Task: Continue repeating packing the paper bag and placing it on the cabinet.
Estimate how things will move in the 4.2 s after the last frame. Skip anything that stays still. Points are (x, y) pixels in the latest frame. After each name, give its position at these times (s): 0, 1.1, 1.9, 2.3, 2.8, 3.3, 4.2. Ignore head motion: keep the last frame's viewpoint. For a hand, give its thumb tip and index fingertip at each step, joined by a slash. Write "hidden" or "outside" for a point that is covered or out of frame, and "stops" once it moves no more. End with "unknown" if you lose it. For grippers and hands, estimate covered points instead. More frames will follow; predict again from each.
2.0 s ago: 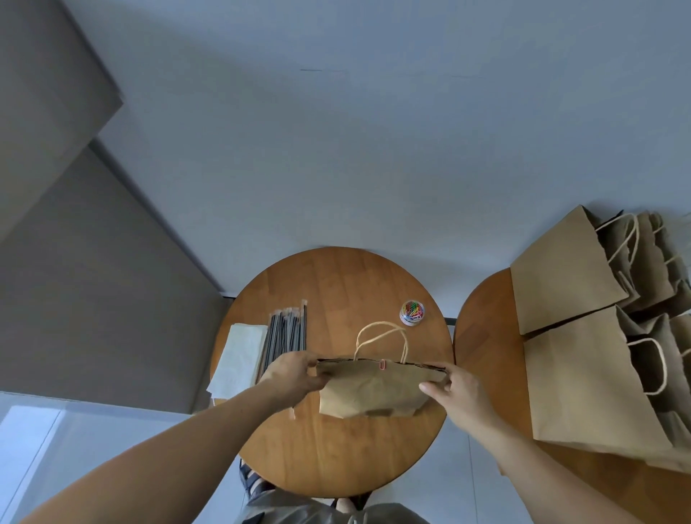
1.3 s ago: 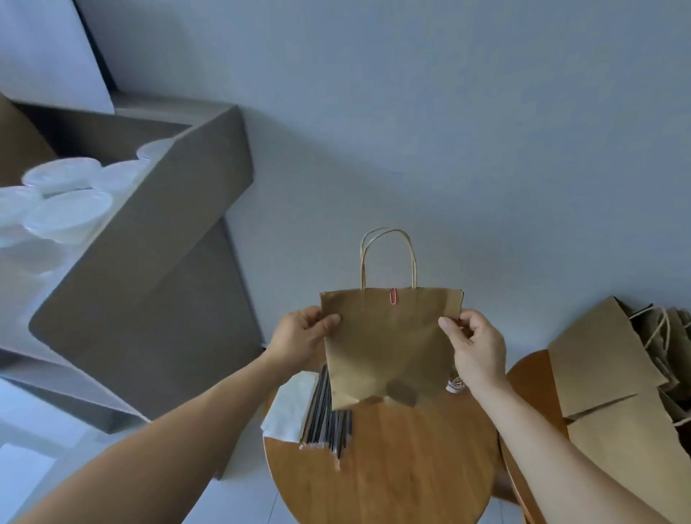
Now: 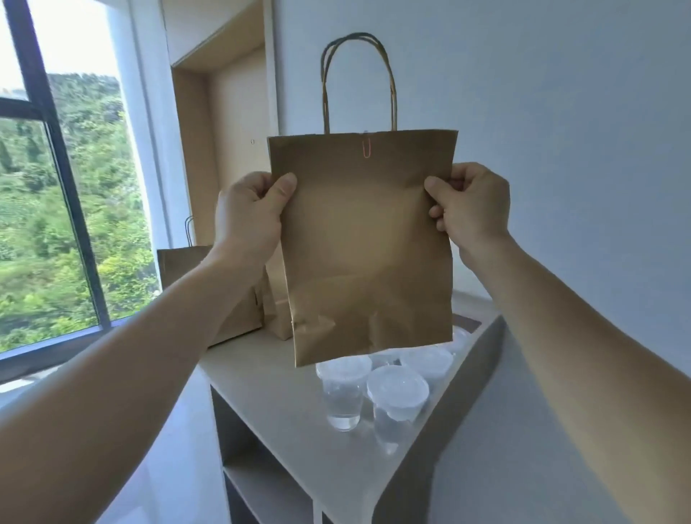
brown paper bag with handles: (367, 246) (211, 304) (224, 301) (222, 300) (222, 300) hidden hidden
left hand: (292, 175)/(296, 191) (174, 279)/(175, 284) (191, 280)/(187, 294) (208, 273)/(188, 241) (363, 315)/(354, 283) (678, 463)/(649, 395) outside
right hand: (431, 180)/(433, 176) (255, 262)/(255, 257) (263, 253)/(260, 244) (275, 270)/(285, 253) (401, 318)/(419, 288) outside unknown

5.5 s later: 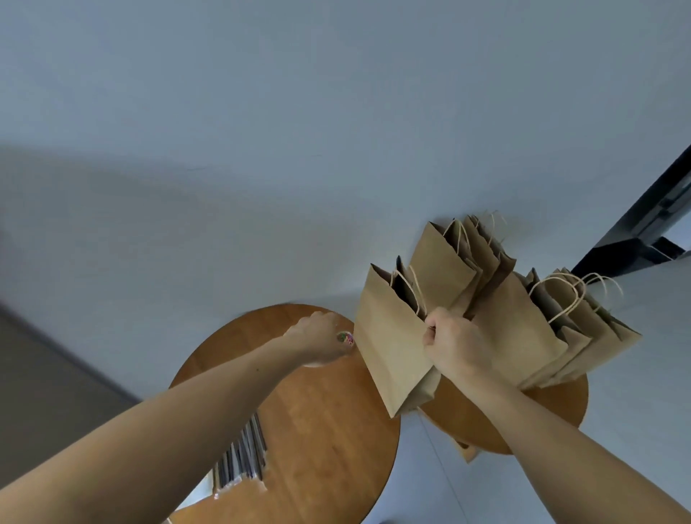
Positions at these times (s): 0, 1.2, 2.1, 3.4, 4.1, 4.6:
brown paper bag with handles: (397, 340) (318, 407) stops
left hand: (351, 343)/(338, 318) (284, 420)/(285, 430) (291, 444)/(283, 389) outside unknown
right hand: (432, 331)/(432, 327) (346, 398)/(356, 398) (351, 414)/(346, 376) outside outside unknown

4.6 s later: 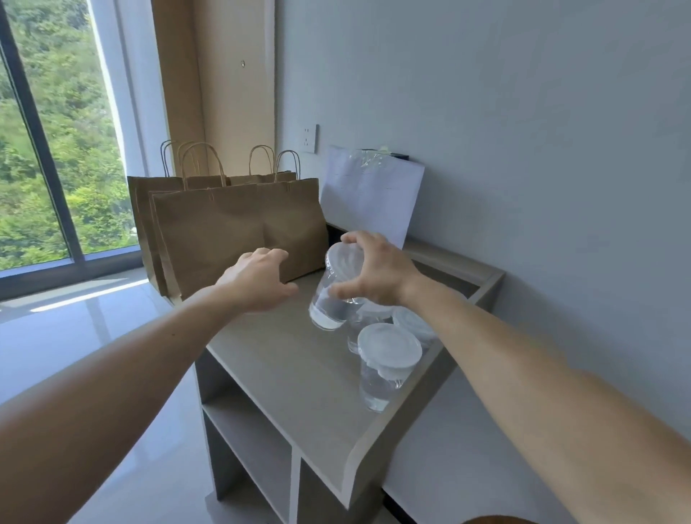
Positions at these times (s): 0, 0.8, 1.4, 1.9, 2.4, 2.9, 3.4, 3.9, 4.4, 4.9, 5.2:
clear lidded plastic cup: (338, 286) outside outside outside outside outside outside outside outside hidden hidden
left hand: (294, 285)/(284, 249) (619, 418)/(607, 364) outside outside outside outside outside outside outside outside outside
right hand: (331, 291)/(342, 239) outside outside outside outside outside outside outside outside outside outside

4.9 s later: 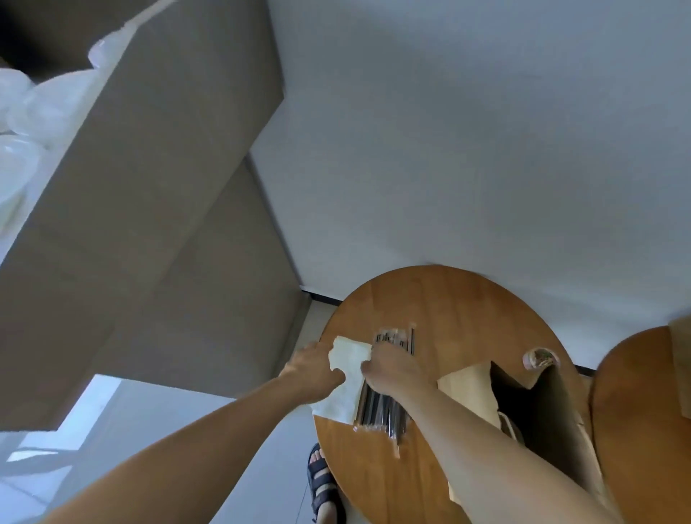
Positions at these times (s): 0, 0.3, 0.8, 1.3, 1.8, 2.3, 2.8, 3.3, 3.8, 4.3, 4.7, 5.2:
brown paper bag with handles: (524, 432) (524, 432) (524, 432) (524, 432) (524, 432) (524, 432) (524, 432) (524, 432) (524, 432) (524, 432) (524, 432) (514, 475)
white paper napkin: (345, 380) (345, 380) (345, 380) (340, 379) (341, 374) (351, 362) (358, 369) (372, 338) (427, 298) (609, 308) (658, 334) (554, 392)
wrapped black straw: (410, 365) (410, 365) (410, 365) (410, 365) (410, 365) (410, 365) (409, 375) (397, 325) (427, 294) (606, 298) (650, 327) (551, 388)
left hand: (339, 373)/(335, 351) (325, 372)/(323, 358) (322, 381)/(316, 361) (318, 376)/(314, 358) (328, 369)/(324, 353) (343, 352)/(345, 354) (353, 356)/(353, 358) (364, 329)/(373, 334) (430, 296)/(430, 294) (611, 296)/(603, 288) (569, 340)/(544, 319) (499, 420)/(487, 429)
right hand: (373, 365)/(371, 373) (357, 377)/(364, 391) (363, 382)/(364, 396) (361, 365)/(362, 377) (353, 367)/(357, 369) (383, 350)/(387, 352) (408, 392)/(410, 391) (391, 360)/(394, 356) (415, 330)/(423, 329) (571, 321)/(571, 305) (625, 337)/(628, 334) (555, 393)/(545, 385)

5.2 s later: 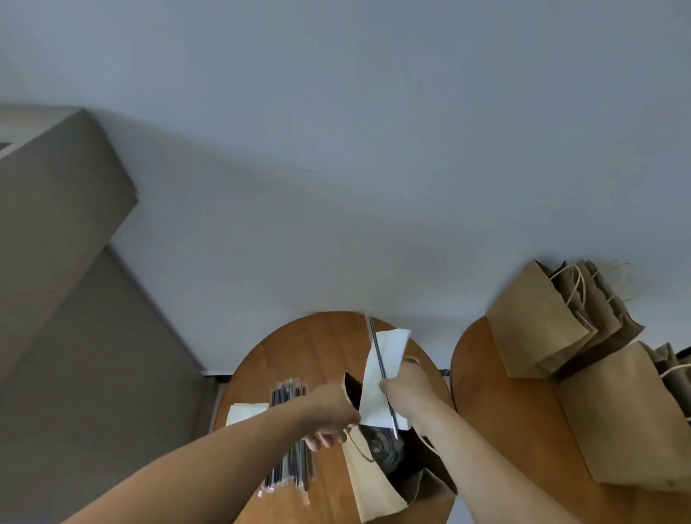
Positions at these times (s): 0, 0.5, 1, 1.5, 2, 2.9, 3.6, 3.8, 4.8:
brown paper bag with handles: (391, 465) (396, 455) (394, 445) (392, 446) (379, 447) (382, 461) (393, 451) (394, 442) (401, 436)
white paper napkin: (383, 378) (375, 425) (372, 432) (390, 436) (390, 436) hidden hidden hidden hidden
wrapped black straw: (382, 376) (371, 432) (366, 428) (385, 439) hidden hidden hidden hidden hidden
left hand: (355, 416)/(348, 426) (343, 405)/(343, 424) (342, 413)/(344, 431) (343, 392)/(347, 402) (369, 453)/(362, 418) (371, 434)/(369, 441) (389, 421)/(366, 434) (380, 406)/(374, 421) (376, 402)/(378, 408)
right hand: (387, 379)/(383, 377) (384, 445)/(379, 447) (379, 436)/(381, 432) (398, 358)/(399, 350) (400, 396)/(396, 421) (403, 435)/(400, 410) (409, 427)/(423, 432) (425, 389)/(413, 388) (414, 368)/(413, 377)

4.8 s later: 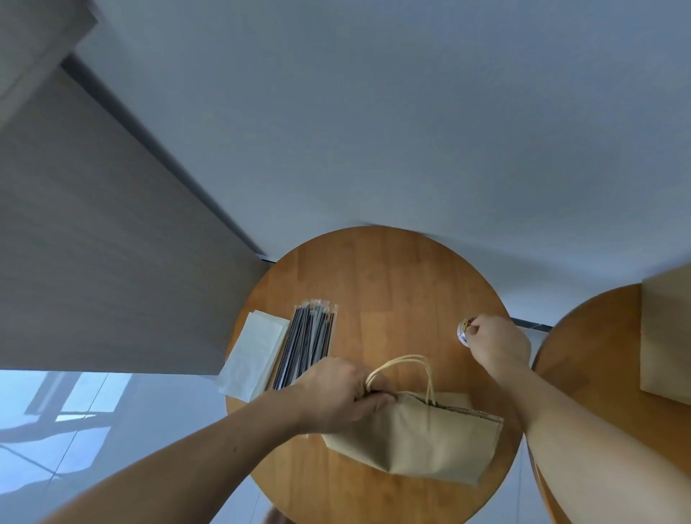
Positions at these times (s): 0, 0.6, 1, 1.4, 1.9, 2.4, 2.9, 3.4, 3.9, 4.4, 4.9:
brown paper bag with handles: (419, 434) (415, 448) (409, 458) (397, 463) (392, 480) (394, 475) (395, 470) (395, 471) (399, 471) (403, 455) (375, 438)
red paper clip: hidden (481, 339) (465, 407) (434, 453) (406, 454) (403, 435) (404, 439) (405, 443) (406, 447) (404, 421) (375, 377)
left hand: (389, 391)/(394, 394) (386, 412)/(371, 414) (388, 416)/(383, 416) (387, 422)/(379, 420) (383, 431)/(384, 417) (386, 430)/(392, 422) (390, 421)/(390, 420) (395, 423)/(381, 431) (357, 464)/(361, 409) (350, 447)/(344, 439) (311, 403)/(306, 411)
right hand: (481, 333)/(475, 343) (473, 334)/(482, 319) (455, 407)/(465, 395) (424, 454)/(419, 427) (417, 455)/(406, 440) (413, 433)/(403, 419) (409, 428)/(405, 416) (398, 428)/(399, 403) (449, 452)/(461, 407) (462, 450)/(470, 448) (453, 408)/(458, 422)

